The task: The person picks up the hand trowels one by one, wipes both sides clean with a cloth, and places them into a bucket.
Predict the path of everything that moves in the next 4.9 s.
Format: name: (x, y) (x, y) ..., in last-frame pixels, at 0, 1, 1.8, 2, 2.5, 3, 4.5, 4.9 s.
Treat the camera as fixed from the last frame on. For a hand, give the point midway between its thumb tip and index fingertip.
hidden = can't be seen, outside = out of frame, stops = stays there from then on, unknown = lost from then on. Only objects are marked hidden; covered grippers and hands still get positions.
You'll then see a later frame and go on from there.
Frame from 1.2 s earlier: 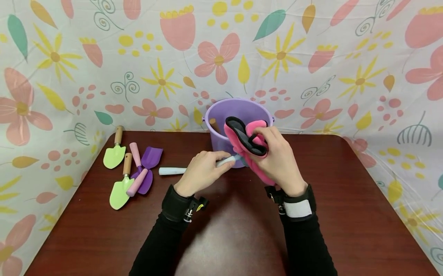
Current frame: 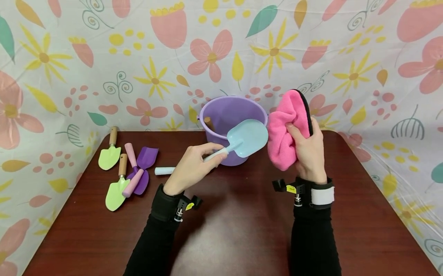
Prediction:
pink cloth with black trim: (287, 129) hidden (267, 129) (273, 132) (285, 131) (290, 129) (280, 132) (290, 130)
light blue round-bladed trowel: (235, 144) (243, 150) (240, 151) (240, 151) (237, 150) (234, 141) (233, 141) (226, 139)
left hand: (233, 156) (239, 162) (235, 161) (235, 161) (233, 160) (231, 153) (230, 154) (224, 150)

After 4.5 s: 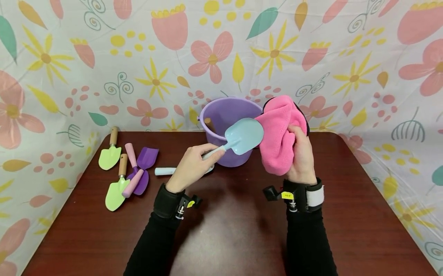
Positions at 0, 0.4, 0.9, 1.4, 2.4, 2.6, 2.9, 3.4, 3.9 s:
pink cloth with black trim: (280, 133) (289, 131) (299, 137) (296, 150) (284, 169) (285, 172) (284, 173) stops
light blue round-bladed trowel: (233, 142) (226, 140) (220, 130) (222, 125) (236, 133) hidden hidden hidden hidden
left hand: (230, 155) (224, 151) (217, 141) (218, 131) (239, 127) (239, 132) (238, 135) (242, 135) (241, 121)
right hand: (294, 123) (305, 120) (312, 125) (306, 137) (295, 156) (293, 160) (293, 162) (290, 160) (293, 155)

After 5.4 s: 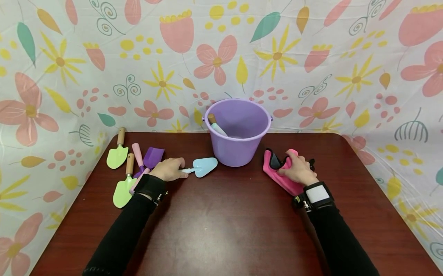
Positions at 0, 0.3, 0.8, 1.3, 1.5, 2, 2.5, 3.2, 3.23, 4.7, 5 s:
pink cloth with black trim: (281, 170) (279, 170) (280, 172) (277, 171) (273, 171) (259, 164) (251, 142) (255, 135) (255, 135) (251, 130) (254, 130)
light blue pointed trowel: (196, 169) (195, 168) (195, 168) (202, 173) (208, 173) (224, 166) (230, 152) (233, 145) (233, 145) stops
left hand: (192, 173) (193, 175) (193, 175) (199, 179) (204, 180) (220, 173) (228, 160) (232, 156) (232, 157) (239, 153) (242, 153)
right hand: (288, 163) (287, 165) (292, 164) (290, 161) (287, 161) (274, 156) (260, 144) (257, 134) stops

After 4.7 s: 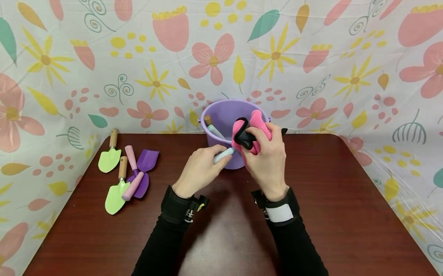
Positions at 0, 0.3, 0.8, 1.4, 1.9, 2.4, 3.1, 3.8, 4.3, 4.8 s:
pink cloth with black trim: (249, 133) (252, 132) (262, 129) (282, 129) (263, 130) (247, 132) (265, 128) (295, 134) (260, 144) (263, 145)
light blue pointed trowel: (231, 151) (235, 151) (240, 145) (235, 141) (232, 137) (229, 143) (240, 144) (251, 147) (257, 149) (255, 151)
left hand: (237, 157) (240, 157) (241, 158) (232, 152) (230, 149) (235, 148) (241, 155) (244, 159) (248, 162) (247, 163)
right hand: (252, 136) (255, 134) (264, 130) (286, 127) (266, 132) (250, 137) (270, 130) (303, 124) (280, 131) unknown

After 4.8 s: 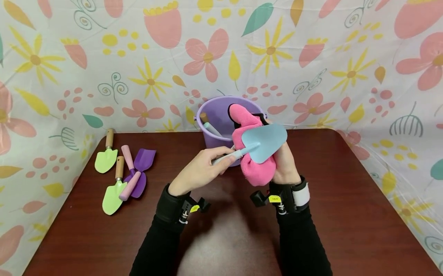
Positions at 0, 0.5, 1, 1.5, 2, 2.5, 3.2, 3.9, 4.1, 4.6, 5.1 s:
pink cloth with black trim: (259, 141) (261, 142) (279, 139) (292, 136) (257, 135) (267, 131) (280, 133) (305, 130) (305, 134) (309, 140) (310, 155)
light blue pointed trowel: (251, 148) (247, 153) (245, 153) (242, 151) (249, 151) (251, 154) (246, 153) (241, 149) (238, 145) (234, 125) (227, 125)
left hand: (243, 161) (238, 164) (238, 164) (235, 161) (240, 164) (242, 168) (238, 165) (234, 161) (233, 158) (228, 135) (223, 127)

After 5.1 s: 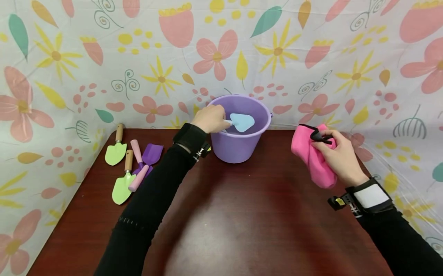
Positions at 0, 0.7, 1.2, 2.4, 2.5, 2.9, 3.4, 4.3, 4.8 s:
pink cloth with black trim: (314, 153) (291, 167) (283, 167) (287, 168) (287, 168) (286, 169) (285, 169) (283, 168) (279, 170)
light blue pointed trowel: (234, 122) hidden hidden (222, 127) stops
left hand: (230, 124) (239, 126) (241, 129) (231, 114) (223, 114) (186, 131) (153, 146) (151, 169) (151, 164)
right hand: (323, 138) (298, 154) (287, 158) (294, 153) (293, 154) (293, 155) (292, 158) (290, 158) (288, 161)

